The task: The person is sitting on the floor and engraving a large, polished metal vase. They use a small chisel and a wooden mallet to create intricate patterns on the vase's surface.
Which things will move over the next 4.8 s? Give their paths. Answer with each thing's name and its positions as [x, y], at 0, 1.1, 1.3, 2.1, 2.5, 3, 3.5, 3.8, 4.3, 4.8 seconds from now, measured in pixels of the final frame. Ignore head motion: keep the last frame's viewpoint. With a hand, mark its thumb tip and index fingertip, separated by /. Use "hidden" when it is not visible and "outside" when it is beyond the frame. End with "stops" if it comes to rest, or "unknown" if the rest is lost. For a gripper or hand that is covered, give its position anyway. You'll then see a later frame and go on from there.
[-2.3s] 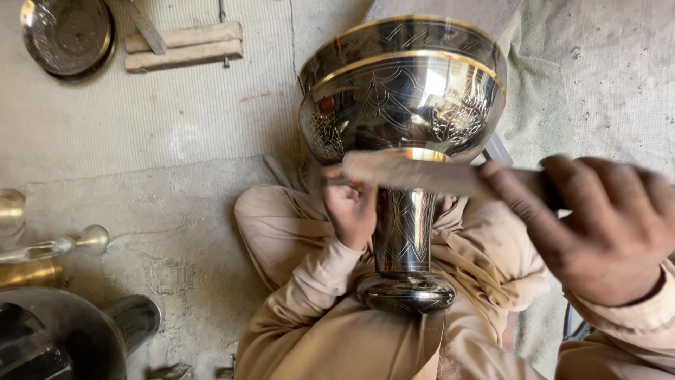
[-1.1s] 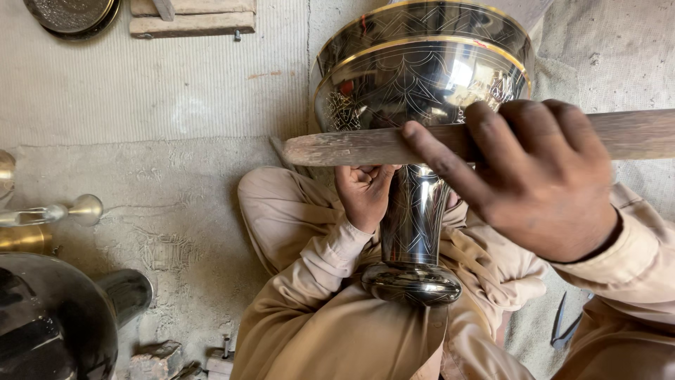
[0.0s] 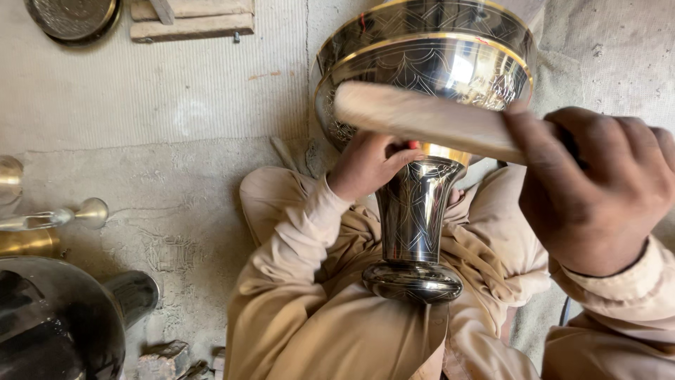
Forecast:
small chisel with red band: [412, 145] [397, 141] [390, 139] [378, 150] [386, 154] [425, 135] [454, 159] [458, 174] [418, 160] [381, 147]
flat wooden mallet stick: [501, 135] [504, 120] [483, 108] [507, 116] [474, 133] [532, 122] [534, 184] [545, 220] [534, 213] [505, 139]
left hand: [422, 157]/[416, 130] [411, 152]/[401, 140] [408, 151]/[395, 140] [403, 156]/[381, 144] [404, 157]/[388, 143] [431, 154]/[438, 124] [446, 174]/[478, 147] [438, 186]/[471, 174] [452, 158]/[476, 154] [404, 155]/[384, 140]
right hand: [546, 147]/[525, 116] [533, 118]/[504, 94] [513, 107]/[477, 85] [498, 114]/[472, 77] [488, 135]/[450, 109] [583, 152]/[572, 117] [566, 215]/[581, 184] [532, 225]/[560, 210] [517, 219]/[554, 200] [527, 145]/[514, 114]

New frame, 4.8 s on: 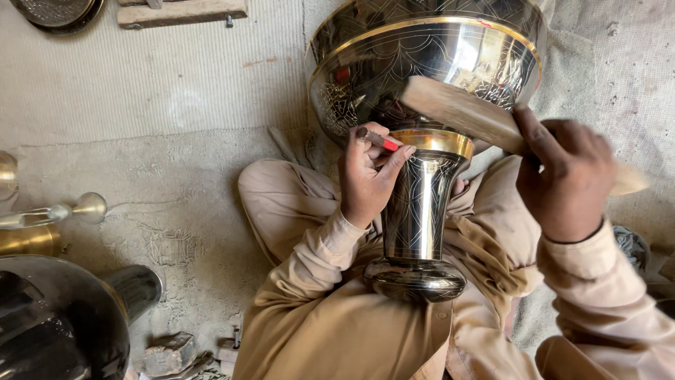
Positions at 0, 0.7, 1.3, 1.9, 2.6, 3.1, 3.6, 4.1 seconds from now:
small chisel with red band: [384, 141] [391, 142] [397, 140] [405, 137] [464, 150] [431, 130] [397, 138] [388, 141]
flat wooden mallet stick: [517, 133] [494, 118] [486, 108] [505, 112] [553, 160] [557, 102] [496, 97] [498, 110]
left hand: [408, 151]/[388, 135] [410, 149]/[395, 139] [414, 150]/[399, 141] [422, 149]/[408, 143] [455, 164]/[480, 142] [431, 151]/[440, 116] [417, 151]/[405, 139] [411, 152]/[396, 142]
right hand: [540, 138]/[528, 106] [515, 118]/[464, 91] [525, 116]/[493, 86] [548, 126]/[525, 101] [567, 195]/[587, 158] [609, 139]/[593, 100] [547, 106]/[510, 73] [538, 121]/[497, 84]

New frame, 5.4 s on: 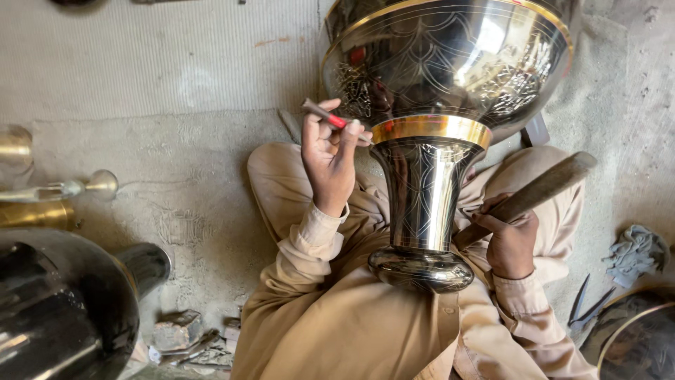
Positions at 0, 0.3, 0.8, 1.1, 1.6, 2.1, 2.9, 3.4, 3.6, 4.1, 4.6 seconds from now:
large engraved black and gold metal vase: [437, 116] [437, 116] [437, 116] [437, 116] [437, 116] [438, 107] [423, 114] [421, 125] [422, 126] [414, 128] [419, 126]
small chisel with red band: [334, 119] [336, 121] [350, 124] [399, 145] [381, 121] [323, 18] [295, 36] [299, 37] [305, 38] [289, 44] [301, 29]
flat wooden mallet stick: [525, 198] [528, 198] [537, 195] [535, 192] [492, 181] [483, 173] [450, 201] stops
left hand: [355, 123]/[338, 101] [352, 123]/[342, 103] [365, 128]/[361, 114] [414, 153]/[413, 141] [397, 129]/[396, 117] [330, 25]/[335, 24] [301, 32]/[305, 42] [306, 40]/[306, 53] [311, 40]/[314, 50] [296, 47]/[300, 61] [309, 32]/[309, 45]
right hand: [483, 218]/[494, 203] [485, 215]/[498, 201] [491, 212]/[506, 198] [490, 211]/[506, 197] [470, 196]/[488, 171] [461, 195]/[489, 166] [445, 219]/[422, 206] [438, 244]/[415, 218] [438, 244]/[416, 219] [432, 258]/[416, 213] [432, 259]/[414, 213]

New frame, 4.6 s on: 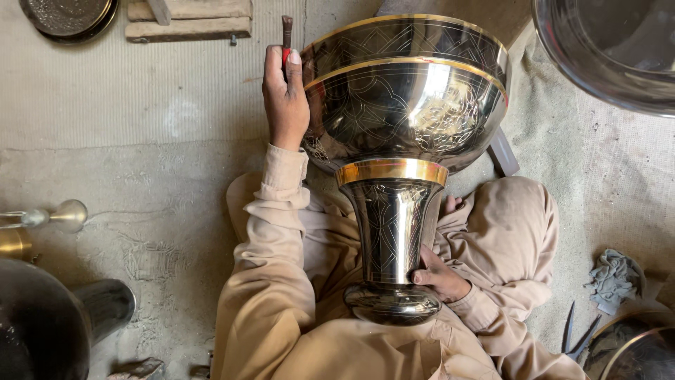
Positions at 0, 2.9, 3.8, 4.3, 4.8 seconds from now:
large engraved black and gold metal vase: [398, 148] [416, 148] [405, 143] [403, 135] [405, 137]
small chisel with red band: [286, 51] hidden hidden outside outside
left hand: [293, 52]/[293, 66] [407, 24]/[399, 30] [379, 9]/[372, 14] outside outside
right hand: [417, 278]/[397, 235] [436, 267]/[401, 249] [429, 268]/[403, 236] [422, 260]/[399, 238] [423, 259]/[400, 239]

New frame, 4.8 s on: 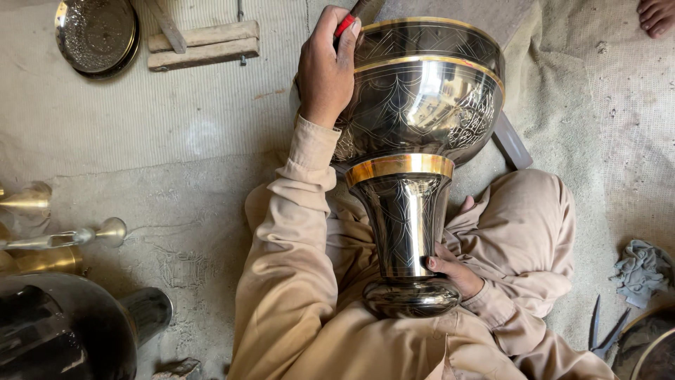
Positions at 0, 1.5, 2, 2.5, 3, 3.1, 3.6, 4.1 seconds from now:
large engraved black and gold metal vase: [403, 146] [402, 148] [405, 121] [413, 138] [409, 157] [409, 155] [409, 148] [409, 148]
small chisel with red band: [345, 22] [337, 31] [313, 120] [371, 271] [375, 271] [376, 262] [363, 221] [332, 174]
left hand: [355, 24]/[355, 24] [345, 29]/[348, 20] [321, 122]/[331, 118] [376, 265]/[382, 262] [379, 274]/[381, 270] [378, 267]/[380, 261] [369, 225]/[373, 219] [341, 176]/[345, 172]
right hand: [430, 260]/[409, 241] [429, 261]/[410, 238] [432, 224]/[414, 225] [438, 248]/[415, 247] [428, 219]/[437, 199] [428, 213]/[438, 194] [480, 206]/[479, 190] [472, 199]/[477, 180]

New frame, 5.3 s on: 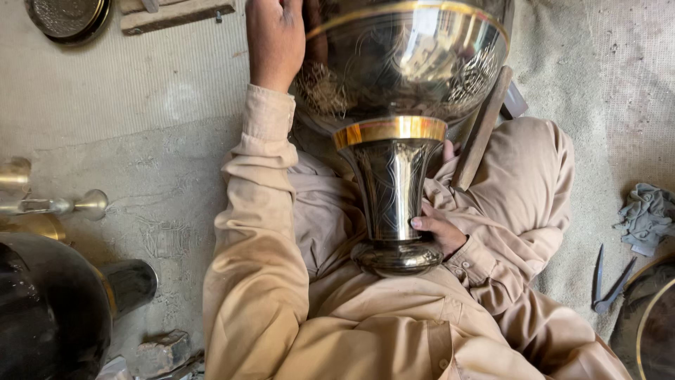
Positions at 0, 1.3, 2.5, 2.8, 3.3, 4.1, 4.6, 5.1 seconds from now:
large engraved black and gold metal vase: [394, 112] [389, 105] [406, 104] [404, 109] [398, 110] [394, 118] [381, 110] [365, 100]
small chisel with red band: hidden [249, 38] outside [313, 9] [269, 8] [307, 16] [259, 85] [261, 88]
flat wooden mallet stick: [482, 129] [482, 129] [482, 129] [482, 129] [482, 129] [482, 129] [482, 129] [481, 89]
left hand: outside [264, 26]/[278, 35] outside outside outside/[298, 6] [313, 7]/[311, 16] [278, 62]/[265, 63] [267, 88]/[259, 72]
right hand: [413, 221]/[395, 197] [415, 218]/[431, 159] [389, 204]/[403, 161] [390, 199]/[401, 159] [489, 107]/[494, 96] [473, 112]/[427, 114] [499, 100]/[513, 92] [487, 105]/[517, 59]

